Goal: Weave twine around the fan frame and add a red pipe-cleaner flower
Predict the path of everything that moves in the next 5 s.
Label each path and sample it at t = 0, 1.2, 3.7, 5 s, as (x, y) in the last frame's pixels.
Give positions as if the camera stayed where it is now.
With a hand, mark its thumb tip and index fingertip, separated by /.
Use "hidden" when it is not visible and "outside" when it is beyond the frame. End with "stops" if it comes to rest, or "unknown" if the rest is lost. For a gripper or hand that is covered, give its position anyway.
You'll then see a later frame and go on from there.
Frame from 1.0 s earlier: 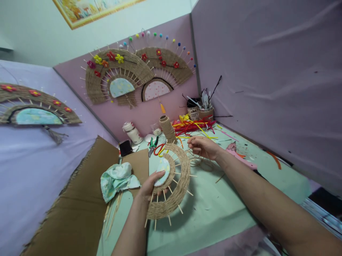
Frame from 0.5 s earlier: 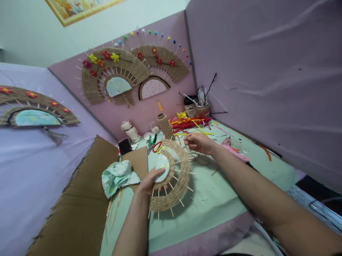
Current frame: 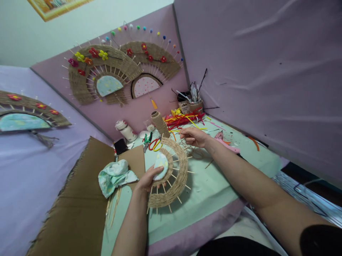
twine-woven fan frame: (169, 171) (164, 172) (143, 166) (173, 181)
loose jute twine strand: (188, 147) (185, 149) (186, 151) (176, 141)
left hand: (164, 168)/(166, 166) (157, 170)/(163, 166) (141, 162)/(147, 164) (163, 161)/(166, 155)
right hand: (182, 133)/(179, 133) (176, 140)/(176, 141) (183, 133)/(184, 127) (173, 147)/(174, 149)

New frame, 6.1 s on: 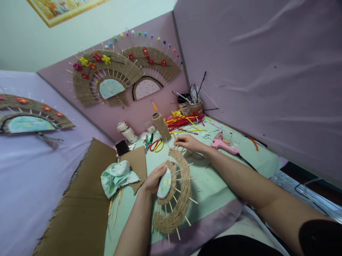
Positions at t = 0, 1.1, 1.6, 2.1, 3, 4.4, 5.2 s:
twine-woven fan frame: (173, 188) (175, 193) (176, 195) (176, 186) (177, 182) (176, 186) (175, 185)
loose jute twine strand: (175, 142) (174, 144) (175, 146) (176, 144) (173, 143) (172, 150) (172, 149)
left hand: (168, 168)/(173, 162) (172, 173)/(177, 168) (171, 175)/(178, 170) (170, 166)/(172, 161) (169, 162)/(170, 162) (160, 157)/(156, 150) (167, 166)/(164, 158)
right hand: (175, 144)/(175, 146) (175, 146)/(175, 147) (176, 147)/(181, 148) (173, 149)/(174, 149) (174, 144)/(174, 146) (170, 153)/(171, 154) (169, 152)/(171, 154)

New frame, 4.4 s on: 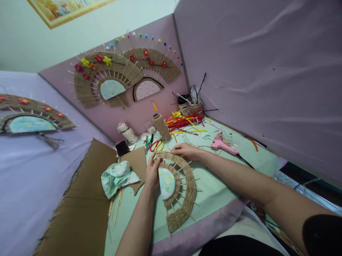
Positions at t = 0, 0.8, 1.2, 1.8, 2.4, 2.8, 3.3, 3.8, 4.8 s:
twine-woven fan frame: (177, 186) (175, 185) (173, 187) (172, 186) (173, 181) (171, 179) (170, 177) stops
left hand: (160, 157)/(157, 150) (167, 166)/(164, 159) (165, 171)/(162, 157) (163, 169)/(159, 154) (162, 166)/(156, 155) (160, 165)/(154, 156) (158, 164)/(154, 157) (158, 164)/(152, 156) (159, 164)/(156, 160)

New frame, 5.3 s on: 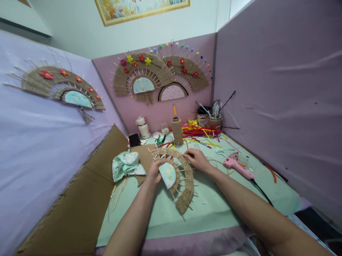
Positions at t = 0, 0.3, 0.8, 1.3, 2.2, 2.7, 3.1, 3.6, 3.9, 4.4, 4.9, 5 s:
twine-woven fan frame: (176, 174) (175, 173) (174, 171) (173, 169) (171, 166) (171, 164) (176, 158) (172, 156) (171, 156) (168, 154) stops
loose jute twine strand: (184, 154) (184, 154) (184, 153) (184, 151) (183, 152) (185, 152) (189, 148) stops
right hand: (184, 155)/(184, 157) (185, 154)/(185, 157) (185, 154)/(183, 156) (185, 153)/(183, 153) (184, 152)/(182, 155) (183, 153)/(183, 157) (188, 147)/(189, 151) (187, 147)/(188, 152) (187, 148)/(188, 153) (187, 149)/(186, 152) (187, 150)/(185, 152) (187, 149)/(184, 150)

